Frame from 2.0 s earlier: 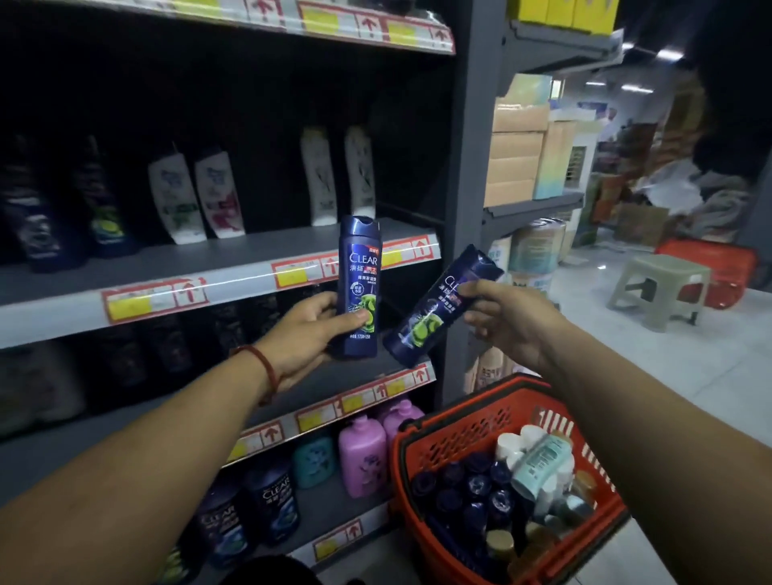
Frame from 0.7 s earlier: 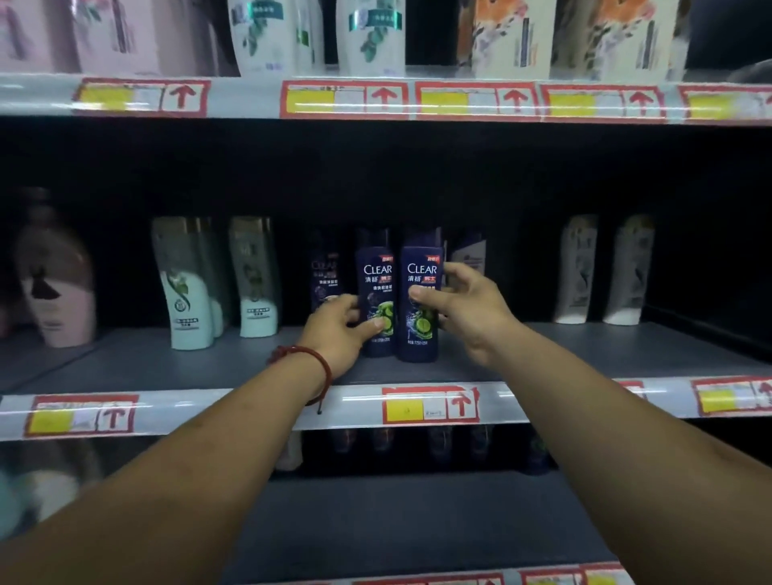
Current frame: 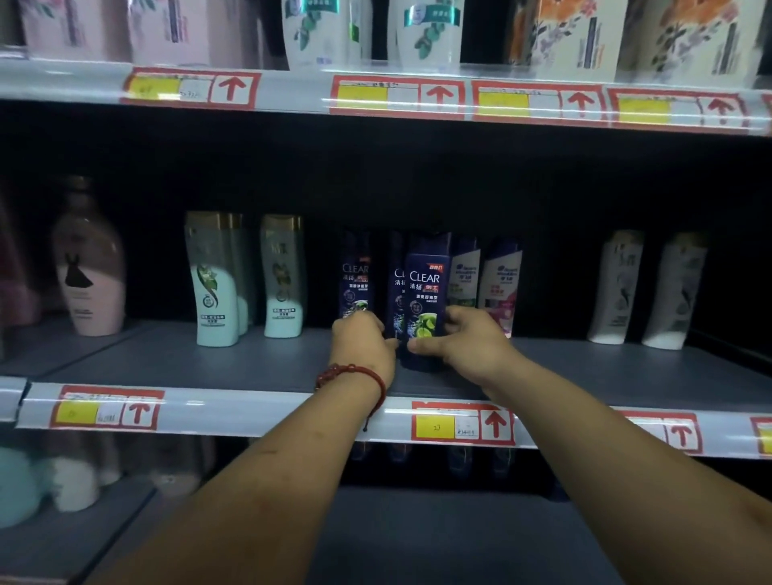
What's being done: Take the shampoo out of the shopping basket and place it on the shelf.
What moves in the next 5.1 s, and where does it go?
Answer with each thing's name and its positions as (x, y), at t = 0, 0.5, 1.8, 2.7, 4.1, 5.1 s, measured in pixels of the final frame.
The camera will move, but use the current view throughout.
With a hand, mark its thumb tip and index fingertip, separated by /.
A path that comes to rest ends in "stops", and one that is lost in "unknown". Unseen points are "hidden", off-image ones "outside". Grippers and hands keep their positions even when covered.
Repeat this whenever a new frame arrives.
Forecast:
navy Clear shampoo bottle with lime label: (426, 299) (422, 299) (403, 295) stops
left hand: (393, 334)/(382, 330) (371, 343)/(380, 330) (601, 457)/(568, 377) outside outside outside
right hand: (407, 345)/(416, 319) (411, 348)/(414, 324) (637, 447)/(635, 395) outside outside outside

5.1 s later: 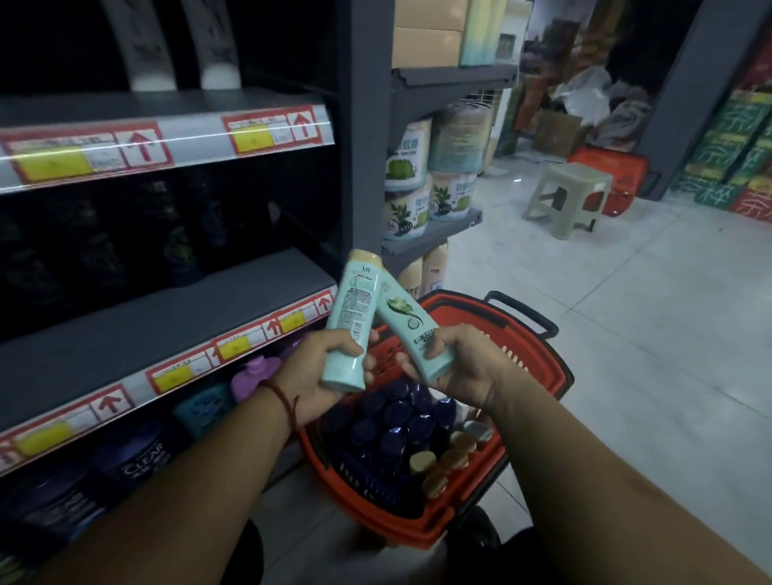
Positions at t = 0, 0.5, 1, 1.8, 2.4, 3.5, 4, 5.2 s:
mint green Slek bottle with gold cap: (352, 320) (313, 324) (202, 290) hidden hidden hidden hidden hidden
mint green Slek bottle with gold cap: (410, 323) (405, 305) (335, 260) hidden hidden outside hidden hidden
left hand: (370, 348)/(379, 325) (322, 304)/(338, 320) (207, 317)/(215, 293) unknown
right hand: (429, 359)/(399, 337) (397, 323)/(390, 315) (333, 268)/(323, 256) unknown

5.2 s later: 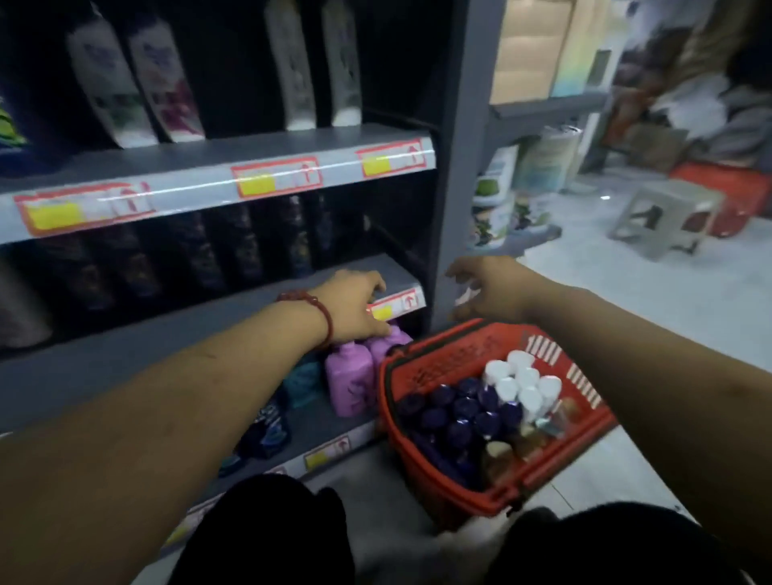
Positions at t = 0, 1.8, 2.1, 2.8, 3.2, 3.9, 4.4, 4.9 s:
navy Clear shampoo bottle with charcoal label: (440, 464) (459, 437) (465, 384) (460, 337) (411, 342) (411, 335) (404, 332) (397, 328)
mint green Slek bottle with gold cap: hidden (539, 427) (546, 407) (552, 359) (526, 352) (533, 354) (508, 326) (507, 308)
left hand: (394, 329)/(381, 290) (444, 444)/(438, 433) (461, 403)/(457, 398) (440, 330)/(433, 326) (393, 293)/(414, 323) (416, 312)/(426, 336) (412, 310)/(422, 334) (398, 303)/(415, 327)
right hand: (449, 319)/(450, 275) (541, 434)/(548, 429) (535, 406)/(557, 409) (599, 323)/(586, 340) (571, 330)/(551, 338) (521, 322)/(511, 341) (495, 324)/(491, 323) (495, 332)/(496, 312)

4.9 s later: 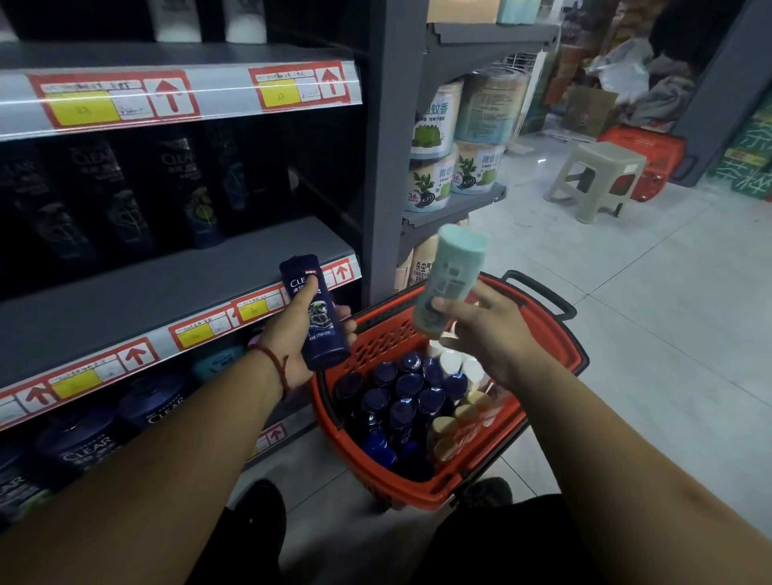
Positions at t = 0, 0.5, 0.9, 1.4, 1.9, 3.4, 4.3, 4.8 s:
navy Clear shampoo bottle with charcoal label: (315, 312) (317, 311) (319, 295) outside hidden hidden hidden hidden
mint green Slek bottle with gold cap: (449, 280) (423, 282) (421, 293) (230, 204) hidden hidden hidden hidden
left hand: (322, 276)/(345, 304) (326, 276)/(346, 303) (334, 287)/(341, 291) (40, 251)/(85, 224) unknown
right hand: (436, 308)/(436, 284) (440, 304)/(422, 270) (417, 309)/(444, 302) (245, 239)/(245, 199) unknown

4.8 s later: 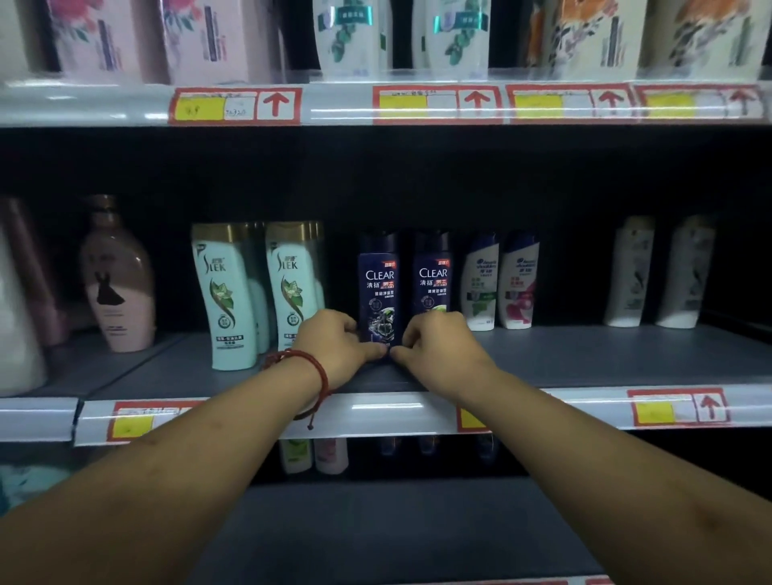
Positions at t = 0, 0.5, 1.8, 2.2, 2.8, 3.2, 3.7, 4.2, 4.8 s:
left hand: (388, 346)/(365, 340) (545, 410)/(505, 360) outside outside outside outside outside outside outside
right hand: (392, 348)/(410, 353) (596, 399)/(597, 355) outside outside outside outside outside outside outside

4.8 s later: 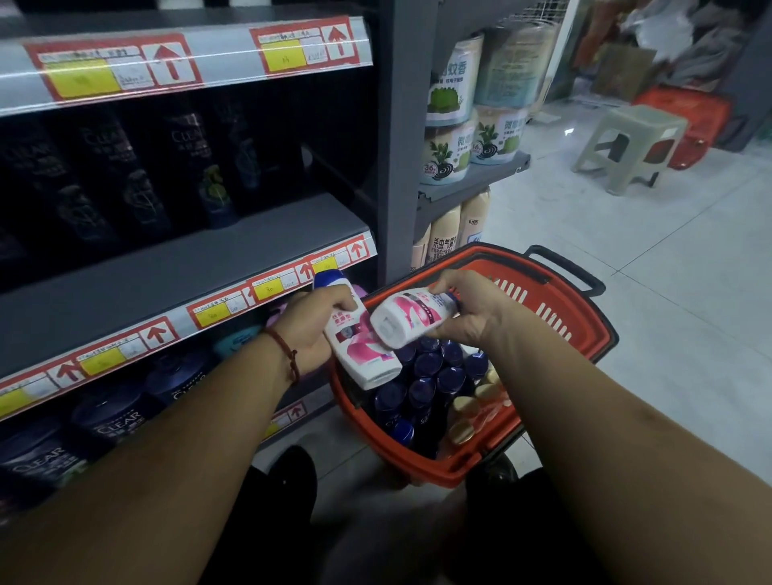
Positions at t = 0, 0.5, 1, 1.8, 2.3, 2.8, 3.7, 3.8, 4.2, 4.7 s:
white and pink Head & Shoulders bottle: (357, 330) (343, 302) (284, 254) outside outside outside outside outside outside outside
white and pink Head & Shoulders bottle: (414, 315) (428, 296) (391, 244) outside outside outside outside outside outside outside
left hand: (357, 311)/(362, 299) (358, 292)/(362, 294) (294, 276)/(295, 252) outside outside outside outside outside outside outside
right hand: (434, 305)/(430, 297) (424, 286)/(414, 286) (384, 253)/(381, 248) outside outside outside outside outside outside/(6, 0) outside

